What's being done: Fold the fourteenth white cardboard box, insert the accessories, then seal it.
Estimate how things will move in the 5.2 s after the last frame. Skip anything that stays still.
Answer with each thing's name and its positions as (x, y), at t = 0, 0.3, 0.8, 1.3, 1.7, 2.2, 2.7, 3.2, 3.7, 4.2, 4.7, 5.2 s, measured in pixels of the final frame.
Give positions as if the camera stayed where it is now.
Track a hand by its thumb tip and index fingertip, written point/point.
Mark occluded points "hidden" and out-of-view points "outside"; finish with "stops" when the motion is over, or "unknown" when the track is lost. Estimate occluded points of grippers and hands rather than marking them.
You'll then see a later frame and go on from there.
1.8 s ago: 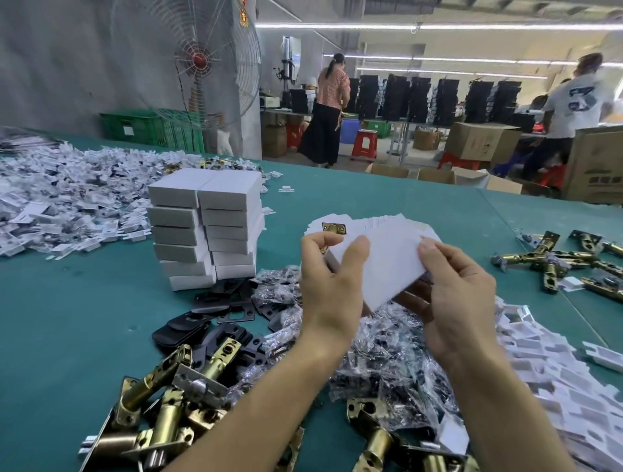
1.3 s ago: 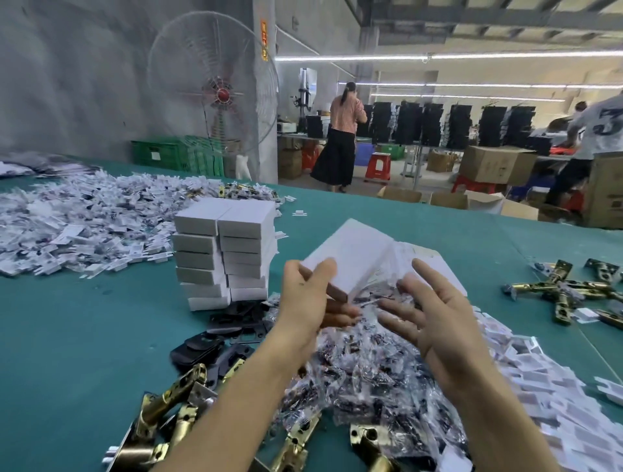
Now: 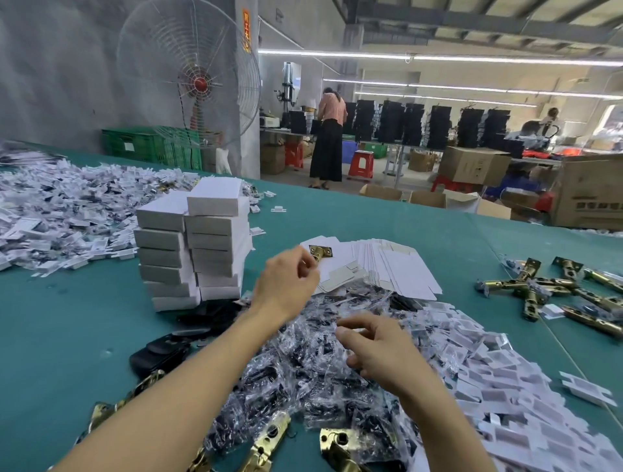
white folding cardboard box: hidden hidden (339, 264) (340, 258) (370, 260) (365, 272) (339, 327) (342, 339) (345, 334) (323, 288) (327, 285) (333, 291)
left hand: (314, 267)/(313, 266) (330, 285)/(322, 273) (327, 277)/(313, 274) (324, 258)/(323, 260) (360, 258)/(349, 269) (372, 338)/(365, 271) (360, 386)/(350, 287) (366, 396)/(359, 293) (372, 380)/(363, 287) (353, 308)/(326, 256) (345, 301)/(324, 252) (348, 316)/(326, 242)
right hand: (335, 326)/(332, 325) (332, 333)/(330, 340) (332, 336)/(327, 340) (332, 336)/(328, 341) (377, 288)/(369, 298) (407, 306)/(393, 289) (371, 349)/(355, 324) (363, 351)/(355, 330) (355, 333)/(367, 319) (333, 295)/(332, 286) (341, 284)/(335, 281) (386, 257)/(382, 259)

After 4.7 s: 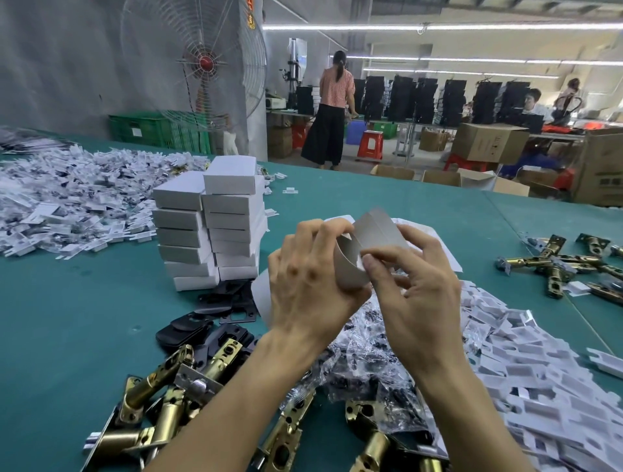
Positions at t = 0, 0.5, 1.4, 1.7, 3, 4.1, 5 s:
white folding cardboard box: (350, 261) (358, 265) (356, 278) (352, 275) (357, 298) (360, 282) (266, 205)
left hand: (369, 277)/(348, 226) (372, 291)/(349, 217) (374, 292)/(350, 234) (367, 280)/(336, 226) (390, 274)/(363, 223) (334, 228)/(316, 233) (301, 219)/(261, 210)
right hand: (366, 259)/(360, 255) (417, 228)/(412, 231) (367, 252)/(380, 260) (361, 253)/(347, 257) (406, 242)/(395, 232) (367, 278)/(371, 245) (267, 318)/(272, 312)

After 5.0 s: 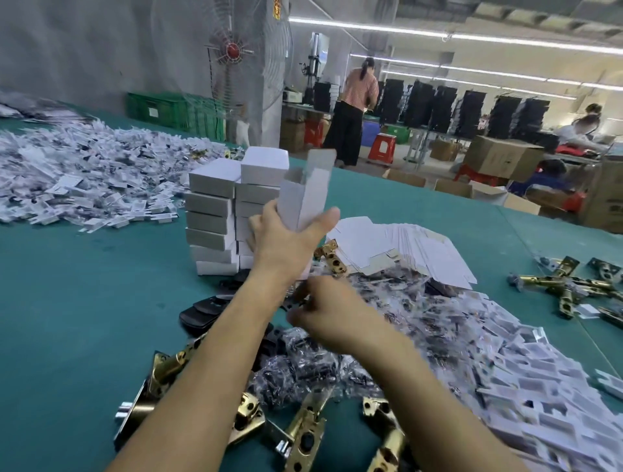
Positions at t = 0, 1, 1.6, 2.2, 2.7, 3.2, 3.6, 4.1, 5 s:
white folding cardboard box: (303, 200) (350, 244) (388, 275) (392, 265) (367, 233) (370, 238) (372, 244) (375, 256) (355, 251)
brass door latch with steel faceplate: hidden (415, 281) (447, 259) hidden hidden hidden hidden hidden hidden
left hand: (341, 217)/(294, 204) (363, 276)/(335, 220) (398, 313)/(380, 251) (408, 302)/(380, 250) (404, 263)/(357, 222) (416, 278)/(359, 228) (415, 283)/(360, 233) (406, 295)/(361, 244) (409, 270)/(352, 239)
right hand: (293, 309)/(296, 304) (419, 281)/(417, 258) (433, 252)/(456, 224) (416, 264)/(409, 275) (500, 312)/(472, 303) (482, 317)/(469, 289) (505, 328)/(494, 326) (504, 301)/(485, 281) (420, 252)/(422, 235)

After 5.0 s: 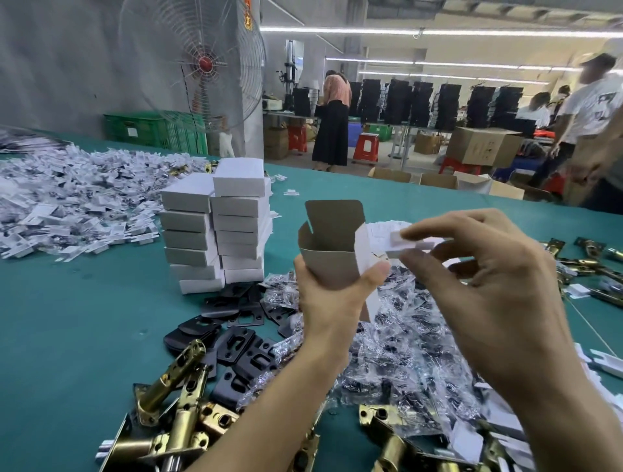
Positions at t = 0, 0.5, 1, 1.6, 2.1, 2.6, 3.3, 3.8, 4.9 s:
white folding cardboard box: (336, 255) (352, 264) (353, 270) (337, 257) (302, 222) (296, 214) (348, 257) (361, 272) (375, 282)
small white plastic insert: (409, 243) (378, 246) hidden hidden hidden hidden hidden hidden hidden
black strike plate: hidden hidden hidden hidden hidden hidden (429, 255) (387, 236) (378, 266)
left hand: (391, 269)/(333, 243) (396, 286)/(333, 246) (382, 299)/(342, 255) (386, 277)/(325, 251) (361, 237)/(286, 212) (356, 236)/(280, 205) (395, 285)/(331, 242) (401, 292)/(339, 246) (404, 308)/(361, 257)
right hand: (395, 252)/(395, 234) (386, 252)/(377, 233) (371, 273)/(372, 264) (371, 213)/(372, 211) (276, 348)/(274, 323) (277, 331)/(269, 325) (447, 244)/(445, 240) (408, 232)/(404, 230) (389, 267)/(367, 258)

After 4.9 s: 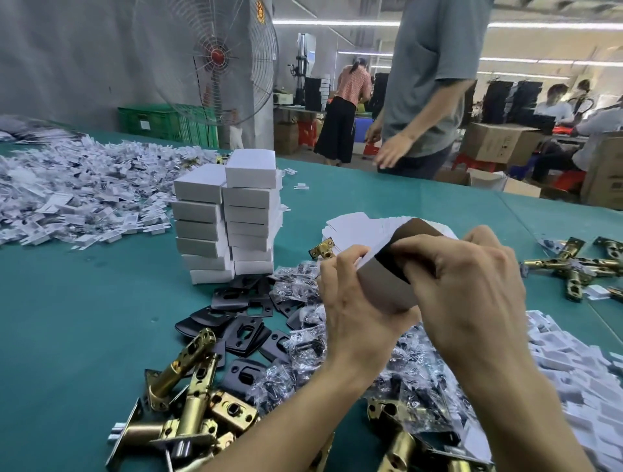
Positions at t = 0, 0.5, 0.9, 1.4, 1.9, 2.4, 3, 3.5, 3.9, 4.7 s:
white folding cardboard box: (387, 275) (392, 280) (341, 242) (367, 254) (391, 267) (393, 272) (392, 269) (390, 270) (391, 270) (376, 260)
small clear bag of screws: hidden hidden hidden (425, 245) (395, 255) (387, 258) hidden hidden hidden hidden
left hand: (417, 303)/(374, 250) (422, 315)/(382, 259) (394, 261)/(328, 235) (400, 284)/(352, 234) (419, 295)/(381, 235) (415, 305)/(385, 242) (406, 297)/(381, 244) (407, 302)/(381, 244) (422, 307)/(387, 245) (432, 290)/(356, 233)
right hand: (403, 260)/(380, 251) (411, 271)/(379, 266) (389, 329)/(381, 317) (434, 245)/(449, 212) (408, 255)/(398, 251) (397, 256)/(395, 268) (379, 294)/(366, 280) (383, 289)/(371, 267) (405, 279)/(388, 266) (396, 271)/(401, 240)

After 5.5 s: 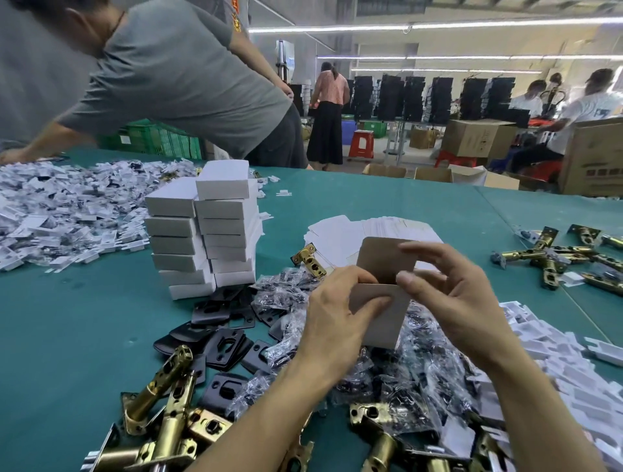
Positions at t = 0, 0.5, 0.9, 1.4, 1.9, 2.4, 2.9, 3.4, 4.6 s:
white folding cardboard box: (382, 300) (377, 308) (378, 309) (380, 307) (380, 308) (376, 311) (379, 312) (379, 299) (364, 295)
left hand: (390, 292)/(379, 286) (384, 285)/(356, 265) (378, 272)/(359, 260) (372, 273)/(369, 267) (377, 287)/(361, 261) (375, 288)/(362, 261) (378, 282)/(361, 274) (414, 341)/(368, 258) (387, 315)/(363, 257)
right hand: (399, 278)/(399, 251) (395, 284)/(390, 265) (393, 283)/(388, 266) (403, 285)/(395, 269) (404, 283)/(394, 278) (385, 282)/(369, 265) (385, 280)/(383, 268) (381, 277)/(388, 283) (363, 296)/(362, 270)

